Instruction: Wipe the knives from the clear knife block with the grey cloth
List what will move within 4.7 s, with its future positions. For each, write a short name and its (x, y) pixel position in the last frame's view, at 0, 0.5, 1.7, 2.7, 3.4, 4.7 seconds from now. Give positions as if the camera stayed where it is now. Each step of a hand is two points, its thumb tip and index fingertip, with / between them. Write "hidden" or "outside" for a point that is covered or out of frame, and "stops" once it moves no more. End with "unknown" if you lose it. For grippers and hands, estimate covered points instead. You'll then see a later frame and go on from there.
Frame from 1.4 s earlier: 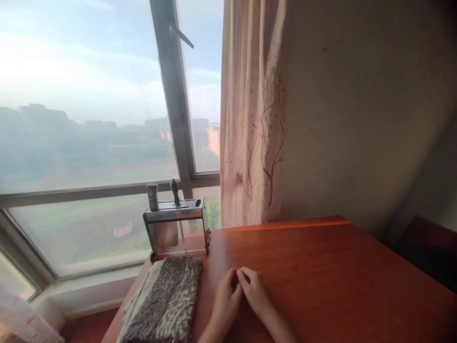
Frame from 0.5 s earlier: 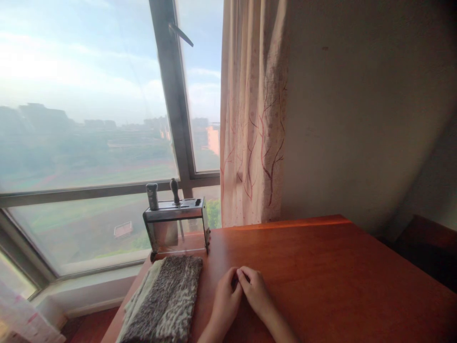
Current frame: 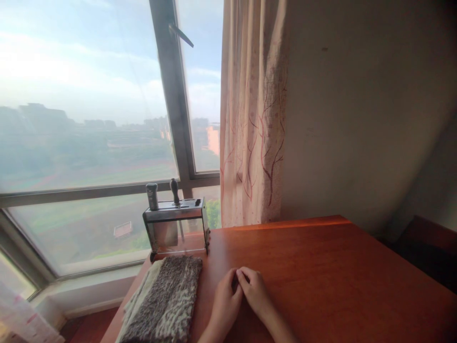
grey fluffy cloth: (164, 300) (164, 300) (202, 302) (231, 304) stops
clear knife block: (176, 229) (176, 229) (176, 229) (176, 229) (179, 229) (229, 226)
left hand: (242, 282)/(245, 279) (219, 282)/(223, 268) (199, 284)/(199, 267) (177, 245)/(166, 233) (159, 231)/(148, 219) (208, 236)/(203, 217)
right hand: (237, 269)/(234, 284) (235, 271)/(232, 285) (236, 272)/(231, 272) (235, 250)/(233, 235) (198, 236)/(205, 210) (253, 227)/(256, 214)

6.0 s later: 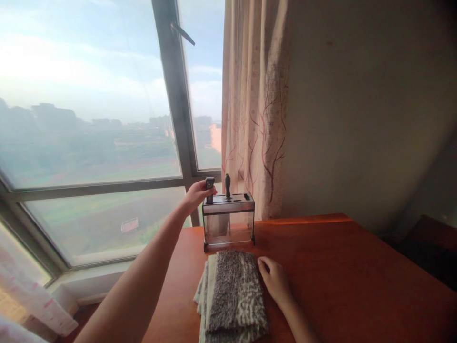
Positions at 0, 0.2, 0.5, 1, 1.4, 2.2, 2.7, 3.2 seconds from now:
grey fluffy cloth: (231, 294) (231, 294) (231, 294) (231, 294) (231, 294) (234, 298) (242, 293) (251, 287)
black-handled cleaver: (216, 213) (216, 203) (214, 182) (209, 167) (198, 189) (207, 243) (214, 246) (229, 256)
left hand: (219, 189)/(215, 188) (218, 178)/(215, 179) (212, 156)/(209, 158) (202, 136)/(199, 139) (187, 158)/(183, 160) (169, 232)/(168, 232) (177, 246)/(174, 246) (195, 254)/(192, 252)
right hand: (260, 261)/(255, 262) (261, 260)/(255, 263) (261, 261)/(255, 262) (260, 261)/(255, 262) (260, 261)/(254, 262) (248, 272)/(249, 259) (258, 262)/(244, 266) (262, 258)/(252, 255)

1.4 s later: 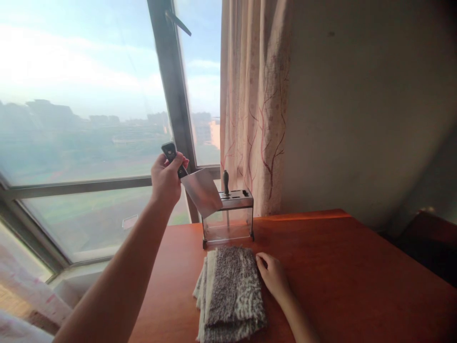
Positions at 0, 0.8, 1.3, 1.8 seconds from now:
grey fluffy cloth: (231, 289) (232, 292) (240, 288) (249, 282)
black-handled cleaver: (196, 186) (205, 240) (213, 243) (228, 253)
left hand: (184, 154)/(179, 157) (168, 229)/(166, 229) (176, 242)/(172, 242) (193, 250)/(190, 249)
right hand: (258, 257)/(253, 258) (246, 267)/(247, 255) (256, 258)/(243, 262) (260, 254)/(251, 251)

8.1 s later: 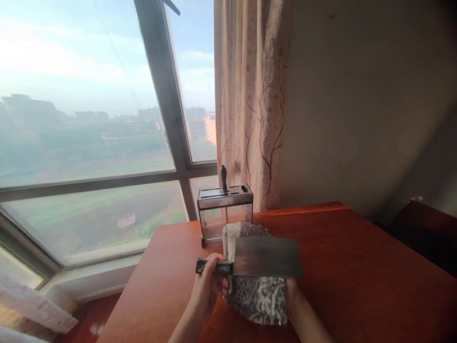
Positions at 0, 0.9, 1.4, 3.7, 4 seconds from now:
grey fluffy cloth: hidden (267, 269) (285, 248) (293, 243) (275, 239)
black-handled cleaver: (257, 259) (243, 250) (237, 250) (241, 246) (235, 242)
left hand: (216, 256)/(224, 263) (211, 256)/(221, 254) (205, 253)/(210, 249) (213, 255)/(222, 251) (211, 255)/(220, 249)

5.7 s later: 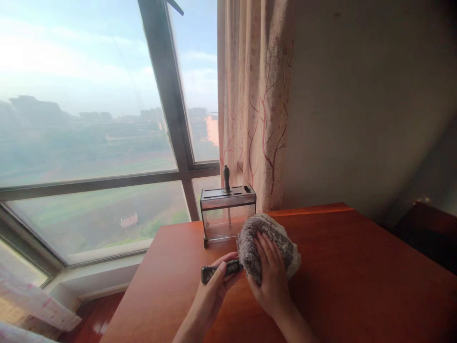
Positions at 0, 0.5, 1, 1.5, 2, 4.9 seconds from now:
grey fluffy cloth: (267, 246) (254, 255) (259, 252) (287, 249) hidden hidden
black-handled cleaver: (237, 264) (220, 271) (223, 270) (247, 253) (245, 247) (257, 243)
right hand: (250, 270)/(253, 241) (242, 291)/(239, 254) (245, 283)/(244, 249) (276, 251)/(281, 229) unknown

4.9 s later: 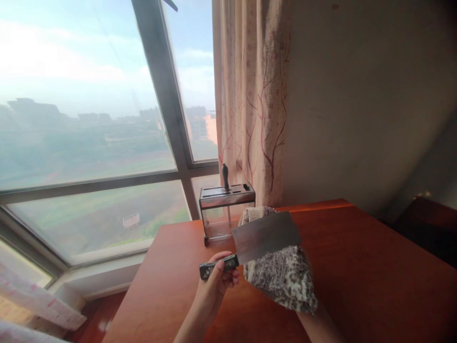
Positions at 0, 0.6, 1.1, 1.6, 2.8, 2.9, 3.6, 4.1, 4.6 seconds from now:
grey fluffy cloth: hidden hidden (285, 256) (299, 246) (278, 243) (276, 247) (275, 255) (274, 256) (278, 253)
black-handled cleaver: (257, 241) (250, 241) (256, 241) (248, 243) (255, 262) (255, 263) (243, 270) (236, 271) (240, 258)
left hand: (224, 261)/(229, 257) (224, 262)/(226, 254) (225, 263)/(231, 257) (219, 258)/(224, 253) (227, 268)/(232, 262) (226, 267)/(232, 261) (229, 273)/(232, 264) (220, 263)/(235, 262) (213, 258)/(226, 263)

